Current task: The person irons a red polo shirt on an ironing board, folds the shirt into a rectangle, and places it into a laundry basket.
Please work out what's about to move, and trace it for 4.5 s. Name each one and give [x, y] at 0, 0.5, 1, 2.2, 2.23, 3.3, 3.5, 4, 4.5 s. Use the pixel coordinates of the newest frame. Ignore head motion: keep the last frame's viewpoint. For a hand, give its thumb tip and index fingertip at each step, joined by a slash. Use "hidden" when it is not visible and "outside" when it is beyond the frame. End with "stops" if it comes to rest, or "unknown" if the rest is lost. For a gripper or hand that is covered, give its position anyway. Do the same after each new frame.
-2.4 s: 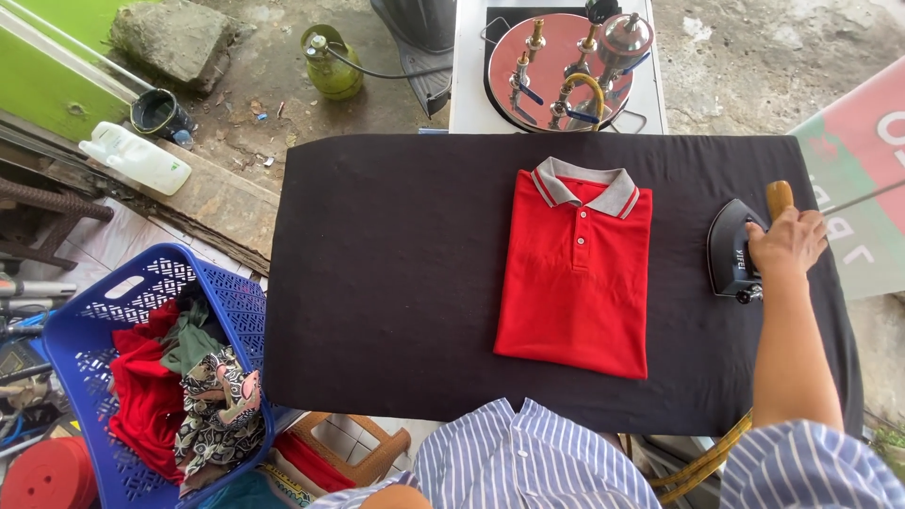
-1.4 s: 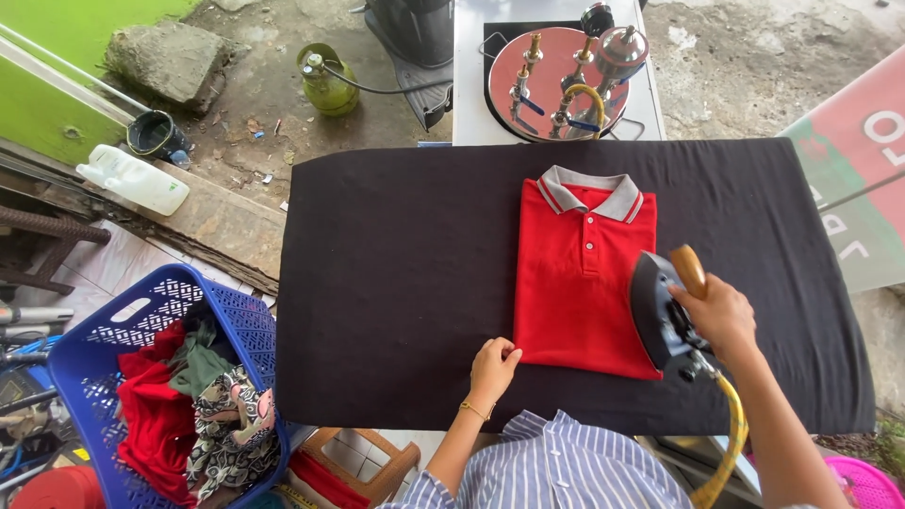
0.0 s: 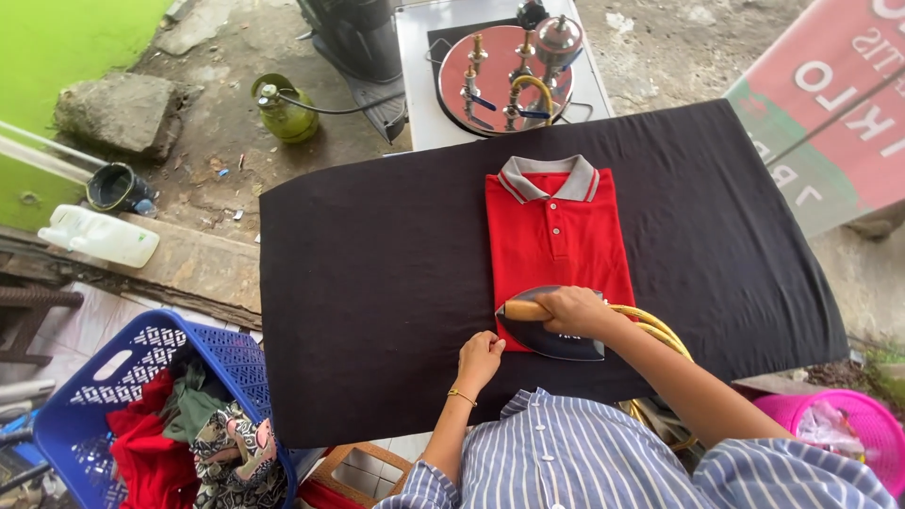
black steam iron with wooden handle: [552, 324] [581, 289] [641, 255] [681, 236] stops
folded red polo shirt with grey collar: [556, 252] [556, 252] [556, 252] [554, 298] [555, 297] [529, 364] [487, 438] outside outside
left hand: [503, 340]/[498, 341] [502, 341]/[498, 344] [502, 342]/[497, 346] [496, 341]/[490, 341] [496, 341]/[490, 341] [485, 415]/[481, 388] outside/[440, 485] outside outside
right hand: [543, 326]/[550, 315] [588, 273]/[604, 274] [660, 231]/[673, 234] [522, 249]/[509, 231] [521, 244]/[510, 229] [559, 367]/[558, 341] [509, 443]/[490, 413] outside outside

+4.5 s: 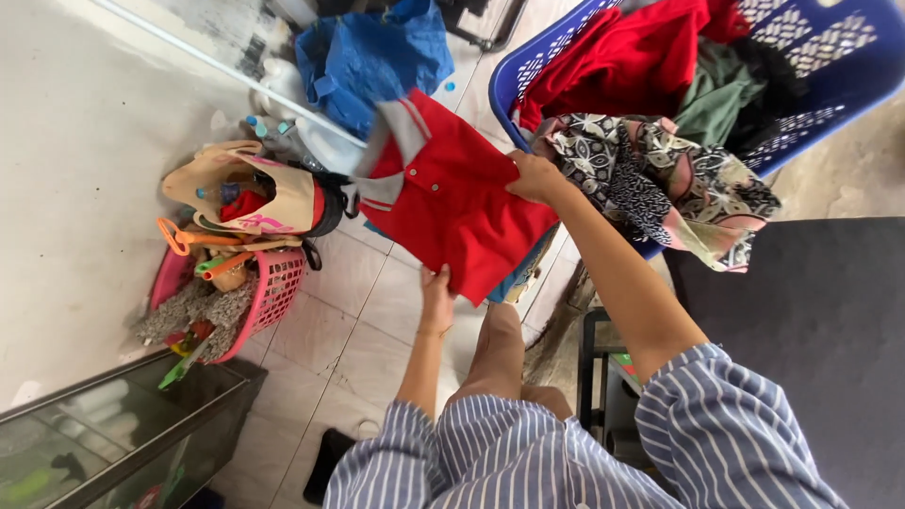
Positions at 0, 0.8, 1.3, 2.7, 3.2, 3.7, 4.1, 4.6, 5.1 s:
folded red polo shirt with grey collar: [455, 198] [460, 186] [659, 357] stops
loose red long-sleeved polo shirt: [619, 64] [619, 64] [633, 4] outside outside outside outside outside outside
left hand: [447, 259]/[434, 247] [464, 276]/[462, 288] [595, 35]/[596, 17] outside outside outside outside outside outside
right hand: [506, 188]/[505, 156] [521, 251]/[517, 214] [619, 161]/[613, 153] unknown

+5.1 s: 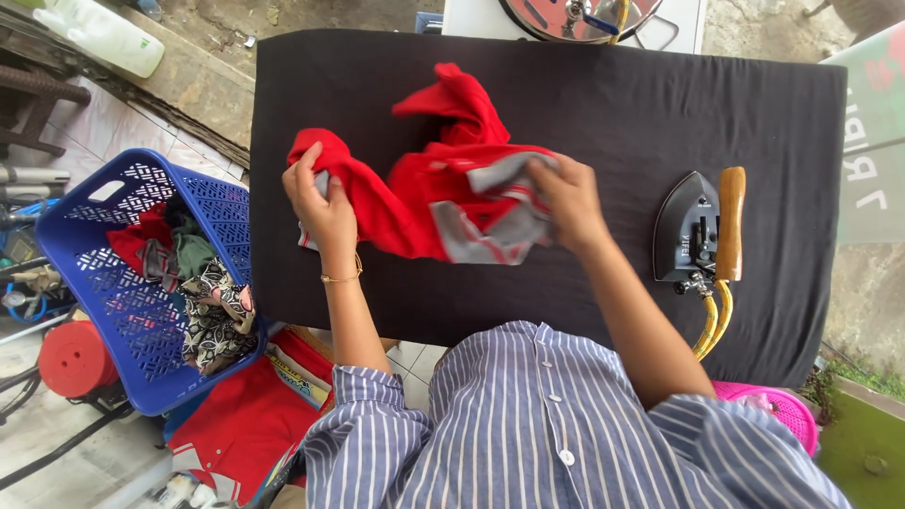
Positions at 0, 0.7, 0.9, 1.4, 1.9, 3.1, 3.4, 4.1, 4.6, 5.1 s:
loose red long-sleeved polo shirt: [431, 191] [466, 204] [472, 231] [471, 225] [475, 228] [471, 216] stops
left hand: [338, 184]/[316, 146] [513, 298]/[517, 288] [507, 347]/[508, 350] [519, 262]/[510, 255] [516, 267]/[507, 266] [523, 247]/[527, 249] [524, 254]/[526, 247] [527, 262]/[521, 261] [521, 255]/[521, 257] [540, 280]/[525, 243]
right hand: [530, 165]/[528, 168] [603, 262]/[590, 252] [612, 315]/[603, 308] [522, 251]/[519, 247] [523, 264]/[527, 261] [531, 254]/[533, 254] [532, 253]/[533, 251] [533, 261]/[532, 263] [528, 255]/[529, 257] [539, 245]/[539, 247]

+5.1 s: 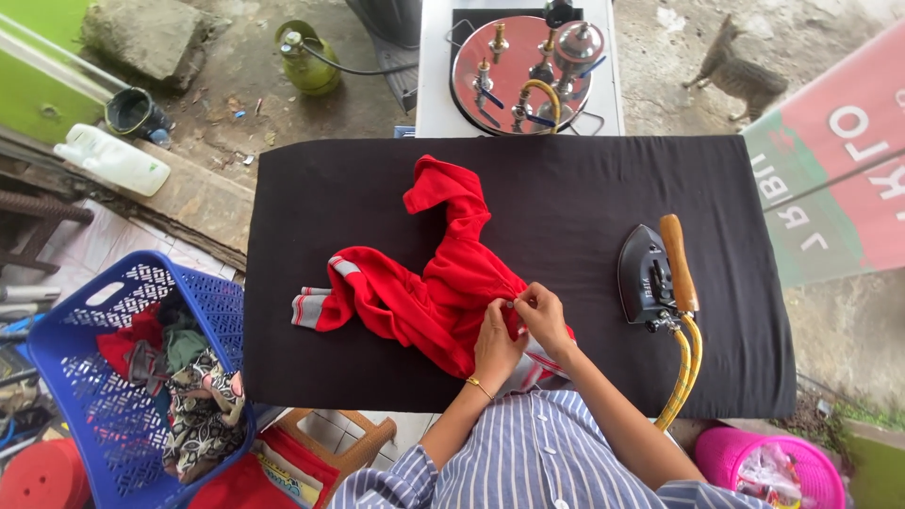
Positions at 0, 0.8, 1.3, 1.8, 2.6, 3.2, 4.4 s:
left hand: [524, 334]/[505, 301] [498, 312]/[497, 311] [506, 320]/[503, 321] [507, 321]/[502, 324] [521, 340]/[520, 337] [520, 340]/[522, 340] [479, 329]/[462, 309]
right hand: [518, 301]/[518, 304] [544, 290]/[552, 282] [519, 313]/[520, 312] [516, 316]/[522, 312] [523, 342]/[523, 341] [527, 338]/[527, 338] [528, 305]/[548, 287]

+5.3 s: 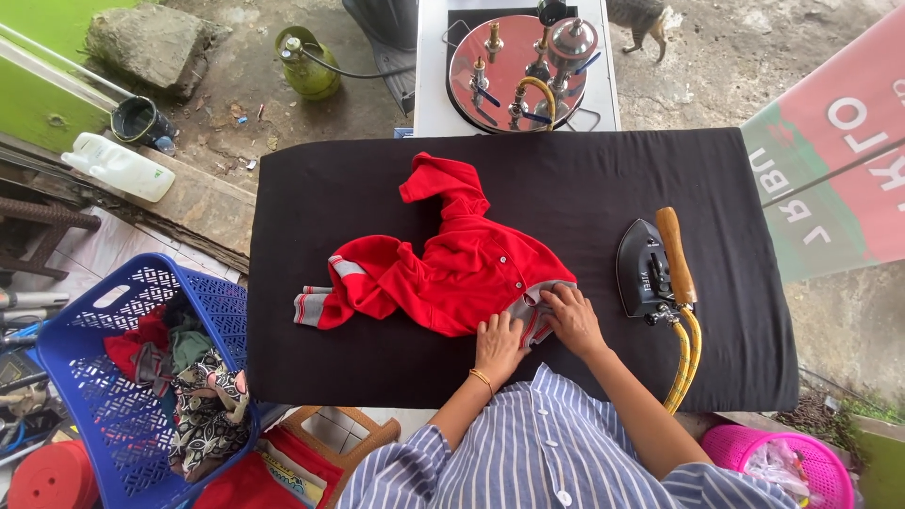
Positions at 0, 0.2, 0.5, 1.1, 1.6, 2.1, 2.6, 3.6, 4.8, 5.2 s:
left hand: [529, 351]/[520, 328] [540, 345]/[516, 329] [512, 330]/[508, 325] [443, 301]/[456, 300] [457, 303]/[464, 305] [472, 319]/[479, 323] [472, 320]/[467, 312] [503, 342]/[496, 347] [514, 333]/[515, 333] [377, 334]/[388, 319]
right hand: [543, 317]/[542, 293] [556, 305]/[553, 295] [560, 309]/[564, 307] [568, 278]/[570, 277] [574, 254]/[563, 271] [575, 308]/[556, 295] [553, 272]/[565, 272] [493, 289]/[494, 284] [517, 254]/[510, 264] [556, 210]/[552, 209]

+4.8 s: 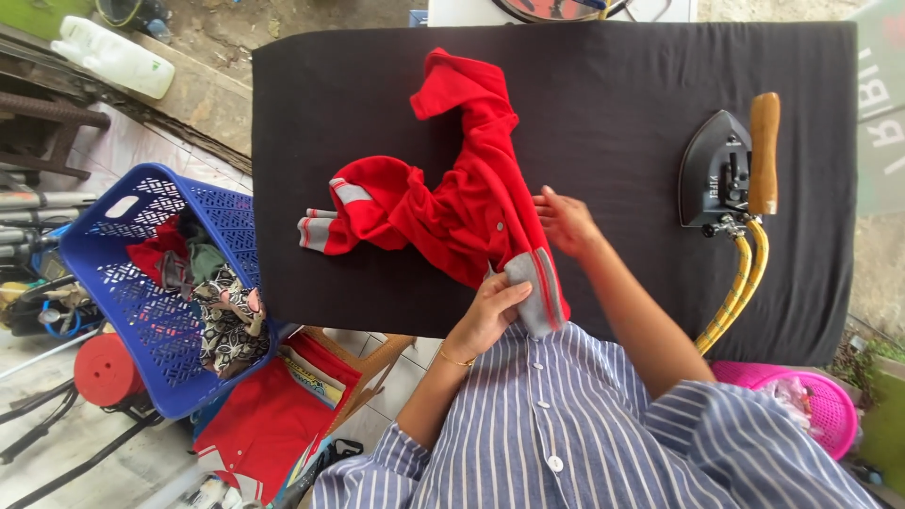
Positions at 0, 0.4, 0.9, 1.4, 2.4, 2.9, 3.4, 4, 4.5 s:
loose red long-sleeved polo shirt: [467, 209] [473, 202] [518, 199] [469, 213] [492, 186] [479, 201] [512, 184] [370, 167] [372, 191]
left hand: [535, 284]/[535, 283] [383, 281]/[395, 264] [435, 265]/[441, 254] [255, 264]/[245, 238] [318, 218]/[334, 206] [309, 218]/[318, 191] [416, 212]/[432, 210] [268, 191]/[283, 172] [241, 233]/[253, 211]
right hand: [547, 185]/[537, 196] [600, 139]/[596, 138] [599, 237]/[580, 212] [756, 181]/[756, 189] [501, 243]/[496, 231] [648, 286]/[653, 296] [581, 189]/[592, 178] [516, 202]/[513, 171] [697, 218]/[666, 204]

